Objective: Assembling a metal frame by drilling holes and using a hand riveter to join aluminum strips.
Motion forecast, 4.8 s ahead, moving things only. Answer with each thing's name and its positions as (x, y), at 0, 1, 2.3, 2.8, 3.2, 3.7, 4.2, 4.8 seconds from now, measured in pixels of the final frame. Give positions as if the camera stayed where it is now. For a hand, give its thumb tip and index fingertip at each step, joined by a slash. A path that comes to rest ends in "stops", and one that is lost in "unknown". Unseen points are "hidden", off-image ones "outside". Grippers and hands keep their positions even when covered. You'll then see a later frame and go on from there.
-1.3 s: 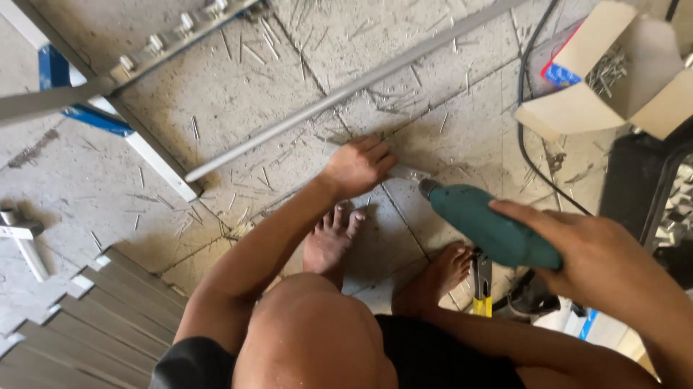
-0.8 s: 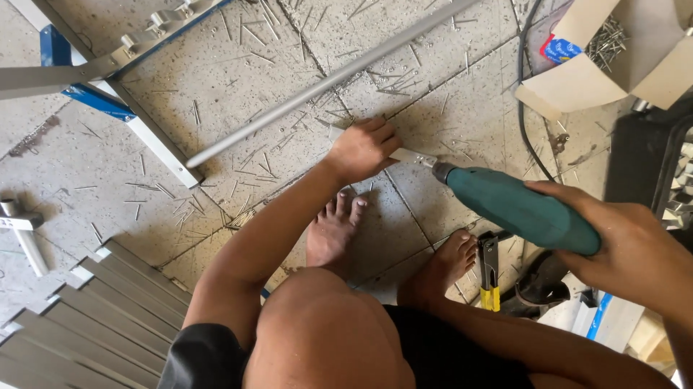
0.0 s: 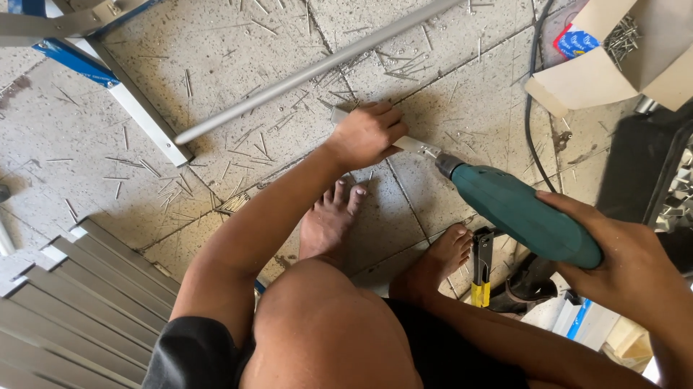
green electric drill: (518, 214) (518, 214) (490, 238) (482, 233) (489, 233) (632, 272) (666, 260) (675, 297)
short aluminum strip with drilled end: (403, 140) (403, 140) (407, 137) (406, 139) (403, 137) (421, 134) (495, 178) (499, 179)
left hand: (407, 143)/(398, 129) (404, 146)/(400, 129) (407, 136)/(405, 122) (405, 136)/(403, 123) (402, 140)/(401, 123) (423, 137)/(420, 121) (473, 176)/(477, 134) (460, 189)/(455, 171)
right hand: (564, 269)/(547, 192) (563, 273)/(545, 193) (536, 276)/(487, 234) (531, 271)/(482, 224) (539, 286)/(504, 221) (613, 308)/(632, 271) (638, 292)/(668, 258) (642, 321)/(674, 298)

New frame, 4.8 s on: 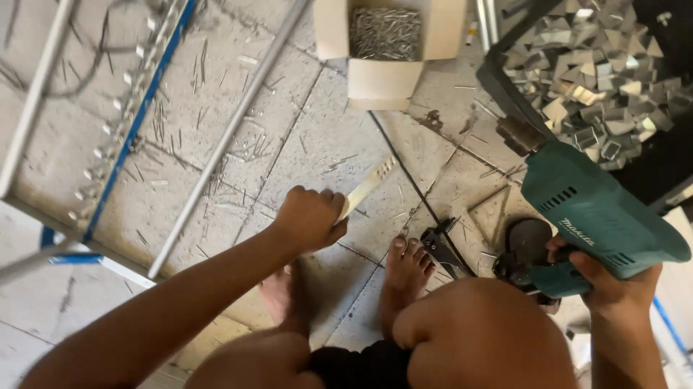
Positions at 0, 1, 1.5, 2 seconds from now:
green electric drill: (593, 211) (514, 190) (491, 203) (456, 222)
left hand: (342, 218)/(329, 206) (206, 277)/(211, 255) outside outside
right hand: (574, 256)/(598, 212) (529, 225)/(520, 207) unknown

